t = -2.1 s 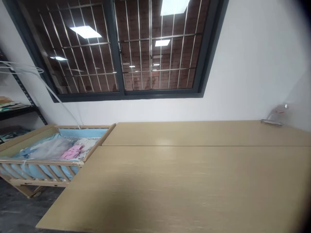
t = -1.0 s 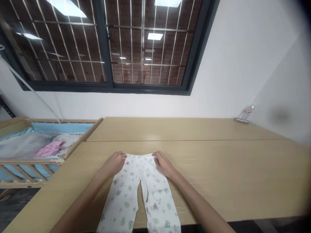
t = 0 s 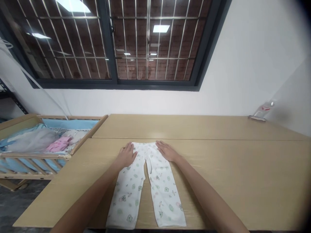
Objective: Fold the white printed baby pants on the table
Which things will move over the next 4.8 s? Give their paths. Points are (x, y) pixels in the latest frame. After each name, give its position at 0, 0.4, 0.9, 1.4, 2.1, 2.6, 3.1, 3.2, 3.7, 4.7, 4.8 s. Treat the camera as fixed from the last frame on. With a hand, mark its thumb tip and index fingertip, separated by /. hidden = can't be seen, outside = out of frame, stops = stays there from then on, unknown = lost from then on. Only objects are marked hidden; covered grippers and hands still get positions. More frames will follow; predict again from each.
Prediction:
white printed baby pants: (146, 173) (146, 169) (146, 165) (144, 168) (130, 171) (129, 177) (129, 176) (129, 176) (138, 169) (139, 166) (139, 166)
left hand: (136, 152)/(134, 145) (136, 148)/(134, 141) (160, 175)/(156, 179) (188, 207)/(181, 206) (131, 200)/(126, 218) (110, 207)/(110, 219) (111, 208)/(110, 205) (114, 213)/(115, 202) (132, 211)/(134, 191) unknown
right hand: (158, 148)/(155, 143) (158, 144)/(155, 140) (159, 139)/(158, 140) (156, 140)/(158, 139) (136, 135)/(138, 132) (130, 141)/(129, 138) (129, 140)/(128, 140) (129, 142)/(128, 142) (138, 141)/(136, 137) (130, 188)/(120, 177) (131, 171)/(124, 161)

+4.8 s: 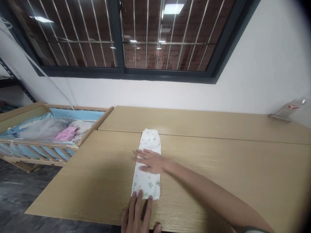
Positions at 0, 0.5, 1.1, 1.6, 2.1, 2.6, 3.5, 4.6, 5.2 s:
white printed baby pants: (148, 163) (148, 163) (148, 163) (151, 170) (157, 183) (155, 161) stops
left hand: (152, 215)/(150, 196) (156, 215)/(149, 196) (148, 210)/(147, 194) (142, 220)/(146, 210) (140, 225)/(149, 217) (148, 140)/(150, 142) (161, 192)/(157, 179) (154, 185)/(154, 172) (143, 171)/(146, 172)
right hand: (140, 169)/(132, 158) (143, 138)/(140, 131) (149, 136)/(146, 128) (159, 227)/(153, 205) (174, 219)/(163, 214) (162, 144)/(159, 142) (142, 182)/(133, 170) (153, 147)/(150, 137) (161, 180)/(155, 163)

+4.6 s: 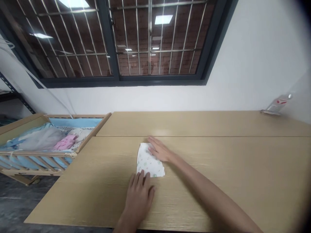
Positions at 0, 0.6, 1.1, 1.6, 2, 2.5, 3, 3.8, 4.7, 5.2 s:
white printed baby pants: (149, 161) (149, 159) (149, 150) (149, 150) (150, 148) (150, 148) (149, 150) (151, 148) (151, 151) (149, 147)
left hand: (150, 185)/(149, 173) (139, 172)/(142, 173) (141, 143)/(142, 144) (141, 143)/(141, 144) (154, 154)/(150, 140) (151, 155)/(147, 144) (152, 158)/(148, 146) (145, 148)/(147, 146) (145, 152)/(143, 151) (162, 169)/(163, 158)
right hand: (148, 148)/(145, 139) (157, 180)/(151, 163) (155, 146)/(156, 146) (156, 144)/(158, 140) (149, 156)/(147, 142) (151, 154)/(151, 143) (153, 157)/(153, 142) (158, 146)/(159, 140) (153, 139)/(154, 137) (146, 162)/(138, 152)

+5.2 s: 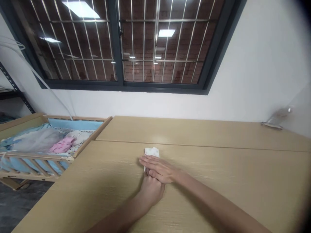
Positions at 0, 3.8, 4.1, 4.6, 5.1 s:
white printed baby pants: (152, 156) outside (155, 188) (154, 184) (157, 178)
left hand: (164, 180)/(166, 168) (74, 176)/(80, 171) (136, 145)/(139, 142) (145, 160)/(143, 151) (162, 167)/(159, 165)
right hand: (149, 172)/(140, 161) (161, 188)/(155, 190) (170, 146)/(169, 147) (166, 156)/(164, 149) (169, 144)/(169, 142)

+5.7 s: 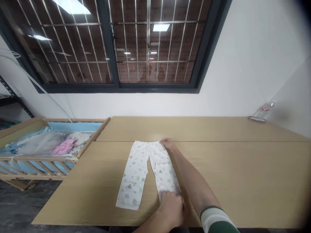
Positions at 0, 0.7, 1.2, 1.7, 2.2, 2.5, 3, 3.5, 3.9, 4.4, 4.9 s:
white printed baby pants: (149, 170) (149, 170) (141, 171) (133, 174) (133, 170) (133, 170) (133, 170) (133, 170) (133, 170) (137, 176) (139, 178)
left hand: (186, 208)/(180, 206) (182, 207)/(179, 210) (152, 193)/(150, 208) (119, 201)/(118, 214) (124, 211)/(127, 198) unknown
right hand: (160, 142)/(161, 144) (161, 143)/(162, 143) (152, 136)/(155, 135) (138, 139)/(138, 138) (123, 152)/(123, 148) (120, 213)/(110, 200) (129, 174)/(123, 165) (134, 148)/(131, 142) (134, 151)/(130, 143) (143, 229)/(139, 210) (149, 213)/(143, 209)

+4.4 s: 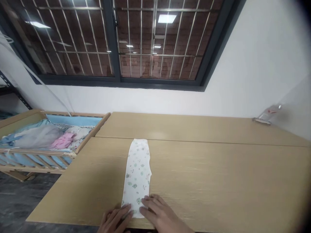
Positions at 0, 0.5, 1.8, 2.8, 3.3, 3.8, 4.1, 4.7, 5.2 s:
white printed baby pants: (138, 176) (140, 180) (140, 160) (140, 160) (140, 160) (141, 161) (142, 160) (143, 155) (144, 153)
left hand: (126, 223)/(132, 214) (125, 211)/(133, 206) (144, 180)/(141, 170) (144, 185)/(142, 173) (131, 175)/(135, 172) (129, 170)/(134, 171) (133, 173)/(137, 171) (135, 150)/(135, 151) (137, 148)/(136, 142)
right hand: (142, 230)/(138, 211) (150, 215)/(143, 210) (136, 156)/(133, 146) (137, 155)/(133, 148) (145, 174)/(142, 161) (145, 178)/(144, 166) (149, 169)/(146, 168) (150, 152)/(151, 153) (151, 150)/(152, 144)

